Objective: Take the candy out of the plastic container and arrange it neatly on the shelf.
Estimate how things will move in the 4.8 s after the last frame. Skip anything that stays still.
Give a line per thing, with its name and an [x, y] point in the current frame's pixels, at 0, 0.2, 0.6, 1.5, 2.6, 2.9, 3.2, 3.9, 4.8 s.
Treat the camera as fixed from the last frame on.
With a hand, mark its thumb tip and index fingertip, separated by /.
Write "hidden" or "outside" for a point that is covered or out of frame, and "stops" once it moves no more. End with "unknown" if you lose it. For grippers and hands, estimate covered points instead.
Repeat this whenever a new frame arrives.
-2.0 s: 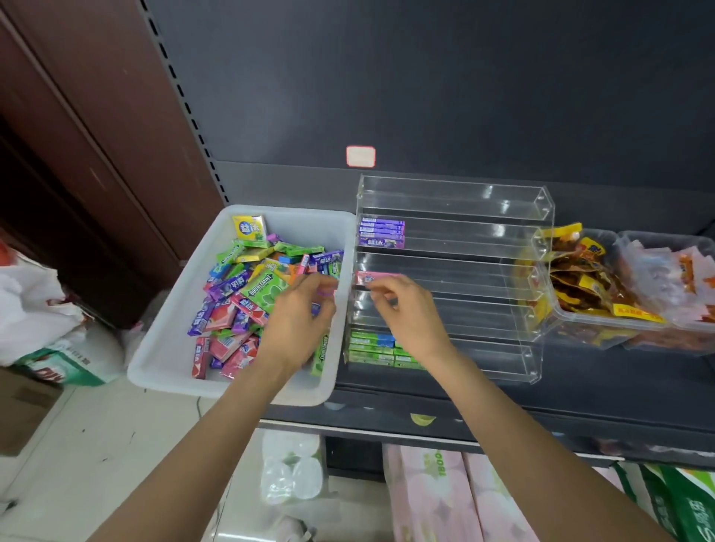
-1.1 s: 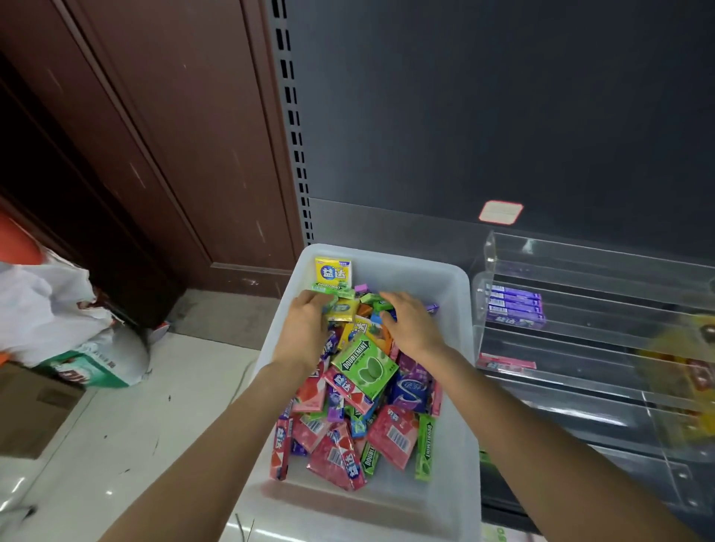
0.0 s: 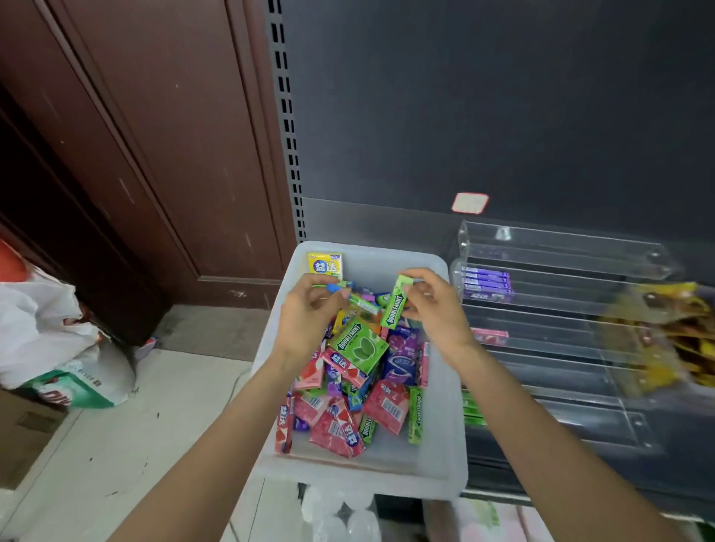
green gum stick with blue end: [353, 297] [415, 315] [560, 395] [531, 450] [586, 423] [623, 422] [593, 424] [576, 438] [584, 442]
green gum stick: [397, 302] [445, 321] [570, 392] [535, 406] hidden hidden [516, 402] stops
left hand: [347, 290]/[337, 282] [406, 303]/[398, 299] [538, 379]/[537, 373] [521, 425]/[514, 414] [565, 424]/[564, 401] [571, 431]/[571, 408] [527, 426]/[528, 400] [524, 438]/[529, 409] [345, 327]/[343, 318]
right hand: [405, 286]/[397, 276] [462, 311]/[464, 303] [599, 399]/[606, 391] [577, 421]/[572, 407] [590, 426]/[581, 411] [619, 414]/[615, 402] [587, 424]/[575, 409] [564, 438]/[553, 422] [396, 327]/[387, 321]

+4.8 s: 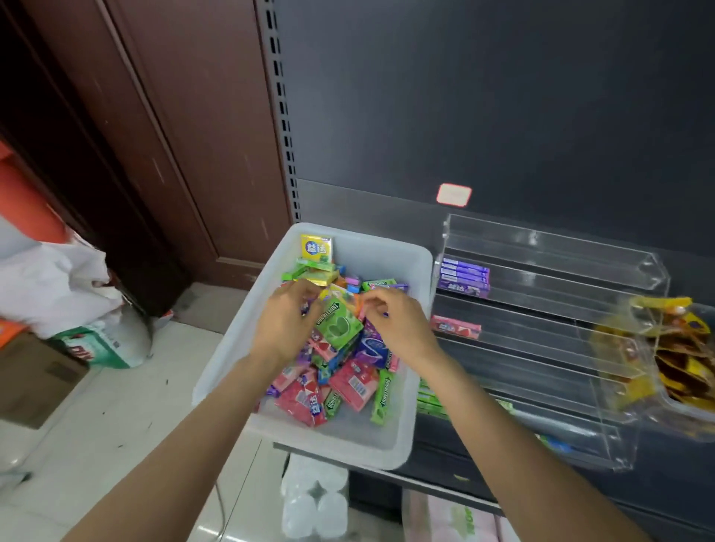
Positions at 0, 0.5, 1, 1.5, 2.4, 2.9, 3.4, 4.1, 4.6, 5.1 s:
green gum stick: [379, 284] [379, 284] [370, 285] [367, 277] [475, 326] [546, 422] [525, 429] [533, 430] [539, 431] [539, 431]
green gum stick: [317, 266] [317, 266] hidden hidden [442, 327] [515, 412] [498, 412] [543, 436] [571, 415] [535, 417]
left hand: [317, 300]/[317, 293] [323, 277]/[320, 268] [318, 266]/[328, 252] [326, 260]/[334, 256] [443, 317]/[451, 306] [515, 404]/[509, 388] [497, 403]/[491, 385] [548, 421]/[536, 398] [500, 434]/[514, 407] [496, 434]/[518, 407]
right hand: [362, 304]/[356, 299] [355, 285]/[367, 273] [365, 282]/[367, 274] [362, 272]/[366, 269] [478, 326]/[472, 304] [563, 427]/[544, 411] [545, 426]/[524, 416] [553, 429]/[541, 393] [591, 425]/[601, 417] [570, 434]/[565, 427]

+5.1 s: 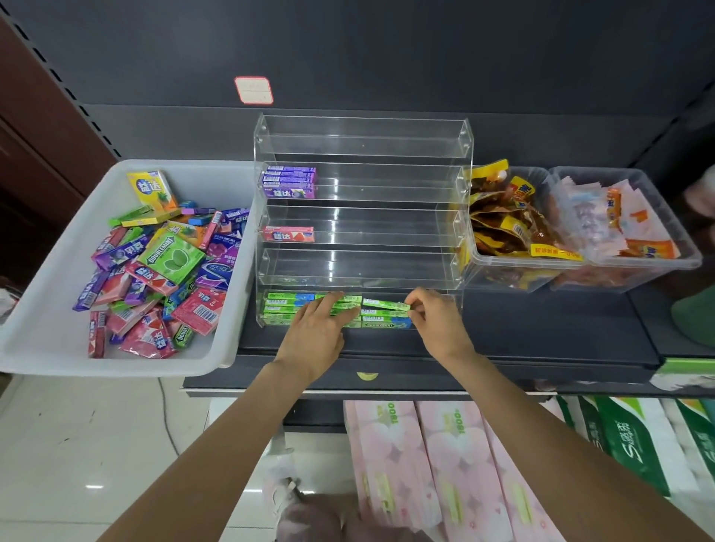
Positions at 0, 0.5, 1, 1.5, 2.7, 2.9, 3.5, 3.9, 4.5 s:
wide green Doublemint gum box: [173, 257] [173, 257] [173, 257] [173, 257] [181, 241] [184, 243] [191, 246] [191, 247] [185, 253]
left hand: [338, 325]/[359, 297] [351, 320]/[366, 288] [342, 301]/[350, 274] [139, 252]/[146, 233] [109, 246]/[124, 226] [107, 240]/[119, 224] [129, 240]/[138, 220] [142, 250]/[140, 231] [123, 242]/[122, 229]
right hand: [411, 311]/[407, 305] [411, 302]/[396, 299] [389, 297]/[382, 284] [214, 241]/[205, 233] [167, 250]/[177, 205] [173, 245]/[180, 202] [180, 249]/[196, 208] [178, 249]/[193, 216] [169, 255]/[176, 219]

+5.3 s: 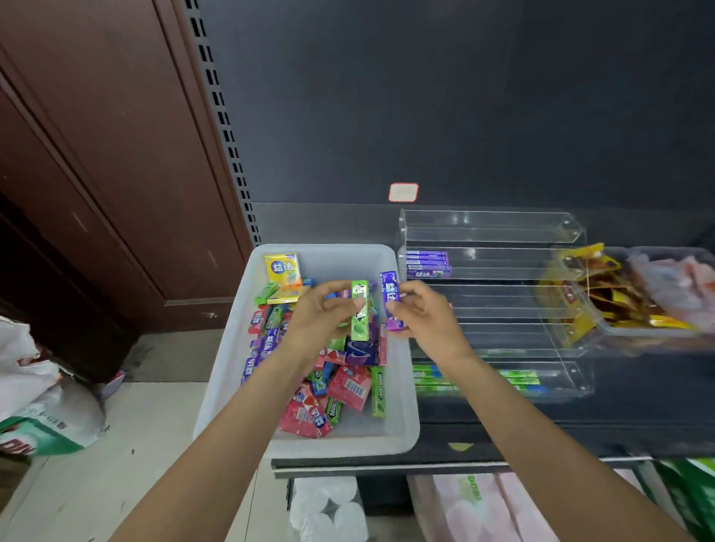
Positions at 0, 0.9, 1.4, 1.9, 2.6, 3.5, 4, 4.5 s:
green gum stick: [360, 310] [525, 376] [529, 373] [546, 356] [528, 364] [514, 367] [515, 367] [522, 367]
purple gum stick: [391, 300] [604, 369] [582, 371] [595, 354] [577, 360] [559, 379] [559, 378] [564, 376]
left hand: [364, 300]/[360, 286] [544, 366]/[536, 345] [542, 366]/[540, 344] [554, 357]/[544, 348] [516, 363]/[517, 358] [501, 373]/[507, 366] [490, 394]/[505, 370] [500, 397]/[513, 377]
right hand: [387, 301]/[387, 293] [586, 368]/[588, 355] [562, 371]/[567, 359] [573, 359]/[572, 356] [575, 358]/[562, 350] [555, 370]/[546, 369] [555, 370]/[547, 367] [560, 367]/[552, 363]

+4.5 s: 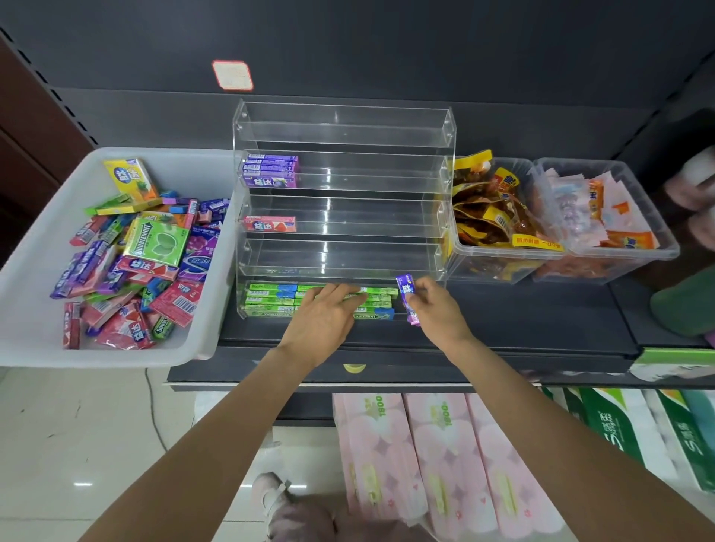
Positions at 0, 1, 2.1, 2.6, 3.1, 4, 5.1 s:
purple gum stick: [409, 300] [314, 222] [323, 185] [312, 172] stops
purple gum stick: hidden hidden hidden hidden hidden [184, 207] [160, 157]
left hand: [341, 319]/[359, 300] [289, 207]/[291, 193] [257, 177]/[281, 149] [230, 174]/[236, 153] [129, 208]/[139, 201] [125, 214]/[135, 194] [104, 146]/[114, 148]
right hand: [408, 290]/[407, 286] [307, 224]/[298, 206] [311, 175]/[309, 170] [287, 171]/[283, 156] [172, 208]/[170, 201] [172, 218]/[186, 200] [169, 171]/[166, 150]

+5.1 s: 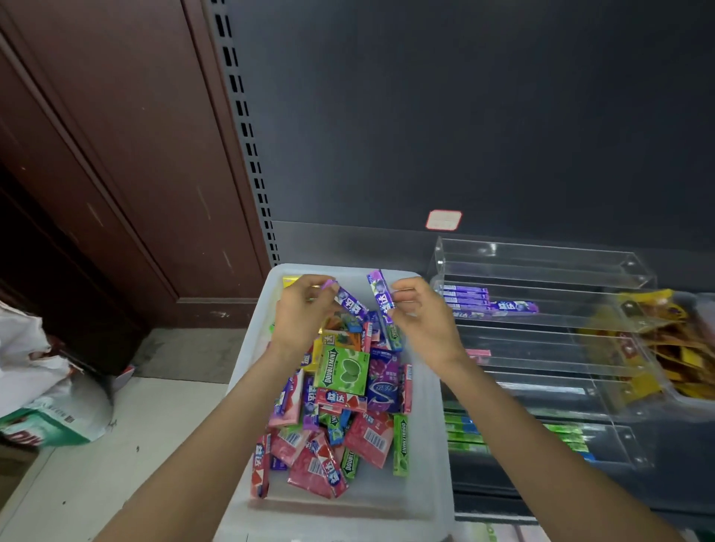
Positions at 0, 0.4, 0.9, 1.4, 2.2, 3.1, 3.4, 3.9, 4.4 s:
purple gum stick: [382, 294] [478, 306] [520, 308] [518, 312] [512, 311] [508, 310] [516, 304] [535, 275] [558, 287]
purple gum stick: [347, 302] [466, 307] [489, 317] [488, 308] [484, 307] [481, 308] [491, 308] [508, 298] [501, 314]
left hand: [333, 283]/[333, 282] [459, 278]/[460, 286] [497, 303]/[483, 300] [492, 292]/[476, 294] [488, 290]/[464, 285] [487, 291]/[462, 286] [494, 292]/[476, 290] [510, 296]/[510, 293] [505, 308]/[496, 299]
right hand: [390, 308]/[389, 288] [486, 313]/[477, 295] [527, 308]/[520, 286] [524, 311]/[517, 305] [511, 315]/[500, 303] [505, 317]/[490, 294] [515, 301]/[501, 289] [537, 291]/[533, 284] [552, 290]/[557, 265]

